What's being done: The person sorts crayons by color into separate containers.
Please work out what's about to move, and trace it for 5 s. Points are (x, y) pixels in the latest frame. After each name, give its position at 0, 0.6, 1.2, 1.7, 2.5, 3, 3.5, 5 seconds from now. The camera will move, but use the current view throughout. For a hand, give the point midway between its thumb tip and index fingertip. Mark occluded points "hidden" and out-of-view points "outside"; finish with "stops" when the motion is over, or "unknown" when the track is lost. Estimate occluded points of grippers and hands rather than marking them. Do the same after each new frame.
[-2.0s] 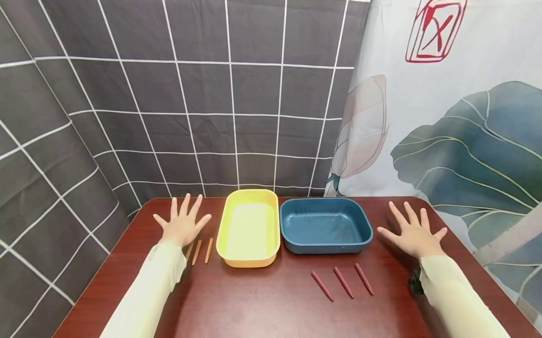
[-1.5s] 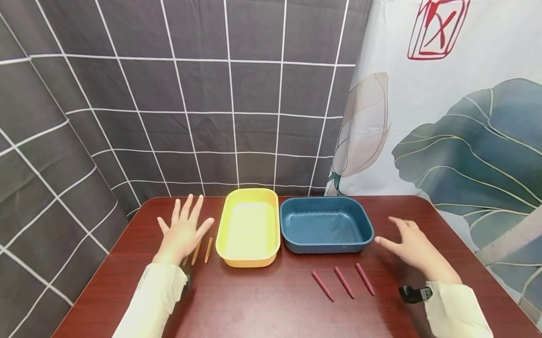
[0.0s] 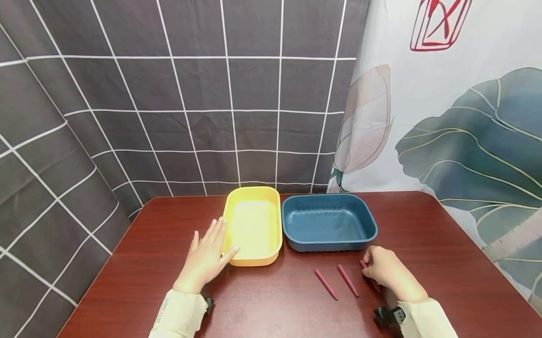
red crayon: (370, 276) (363, 268) (358, 258) (341, 239) (315, 223) (302, 225) (298, 228) (296, 229)
right hand: (370, 269) (364, 266) (355, 251) (341, 230) (316, 215) (303, 219) (300, 224) (328, 236)

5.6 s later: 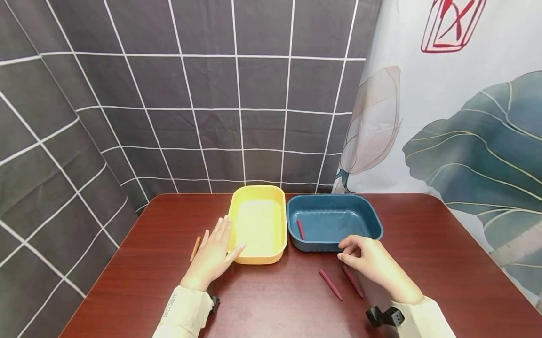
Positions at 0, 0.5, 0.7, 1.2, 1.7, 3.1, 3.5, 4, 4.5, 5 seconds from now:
red crayon: (352, 282) (352, 282) (354, 282) (354, 282) (351, 277) (338, 244) (328, 227) (318, 222) (315, 227) (315, 229)
right hand: (343, 255) (350, 271) (352, 274) (353, 276) (353, 274) (339, 234) (330, 218) (320, 216) (317, 225) (318, 223)

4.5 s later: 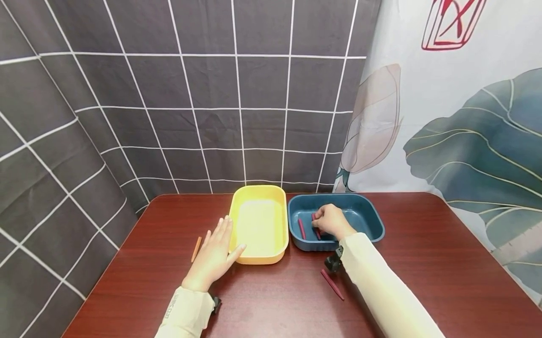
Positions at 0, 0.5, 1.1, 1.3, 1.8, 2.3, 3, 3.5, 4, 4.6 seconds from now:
red crayon: (332, 284) (332, 284) (332, 284) (332, 284) (332, 284) (332, 284) (330, 280) (328, 278) (325, 263) (334, 235)
right hand: (318, 224) (319, 222) (320, 223) (319, 230) (327, 257) (329, 275) (334, 281) (334, 280) (328, 267) (336, 234)

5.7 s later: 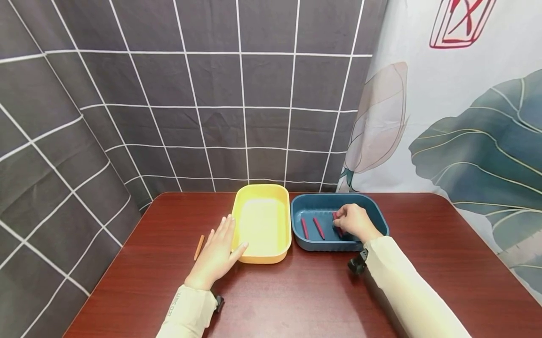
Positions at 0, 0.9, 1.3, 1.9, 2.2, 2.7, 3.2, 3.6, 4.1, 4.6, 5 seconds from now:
right hand: (340, 222) (340, 223) (334, 216) (318, 226) (307, 234) (293, 239) (290, 245) stops

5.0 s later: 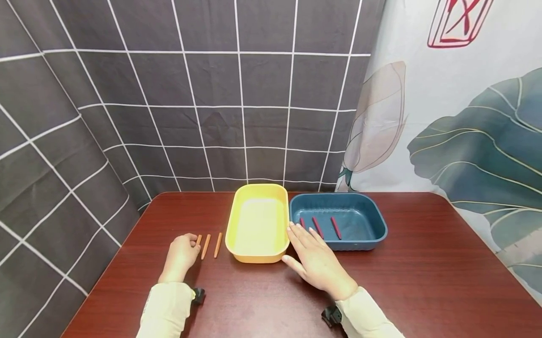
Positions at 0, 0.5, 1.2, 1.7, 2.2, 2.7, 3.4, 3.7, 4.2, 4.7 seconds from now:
orange crayon: (197, 245) (197, 246) (206, 232) (222, 230) (243, 225) (266, 229) (273, 236) (282, 237) stops
left hand: (199, 244) (198, 244) (207, 230) (224, 226) (247, 222) (269, 226) (276, 234) (273, 225) (250, 211) (220, 212)

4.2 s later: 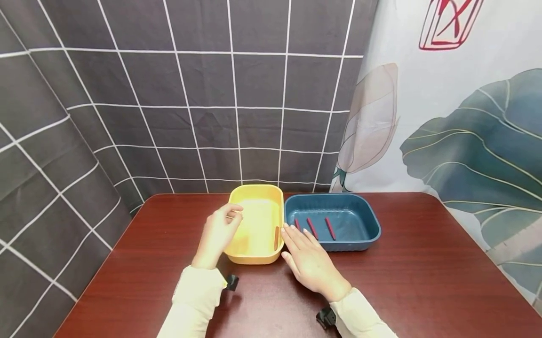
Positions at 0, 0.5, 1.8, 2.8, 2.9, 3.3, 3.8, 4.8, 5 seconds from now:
orange crayon: hidden hidden (200, 248) (198, 239) (199, 238) (207, 229) (225, 225) (256, 233) (258, 235)
left hand: (244, 213) (214, 214) (205, 246) (202, 235) (202, 231) (212, 222) (229, 217) (261, 225) (265, 232)

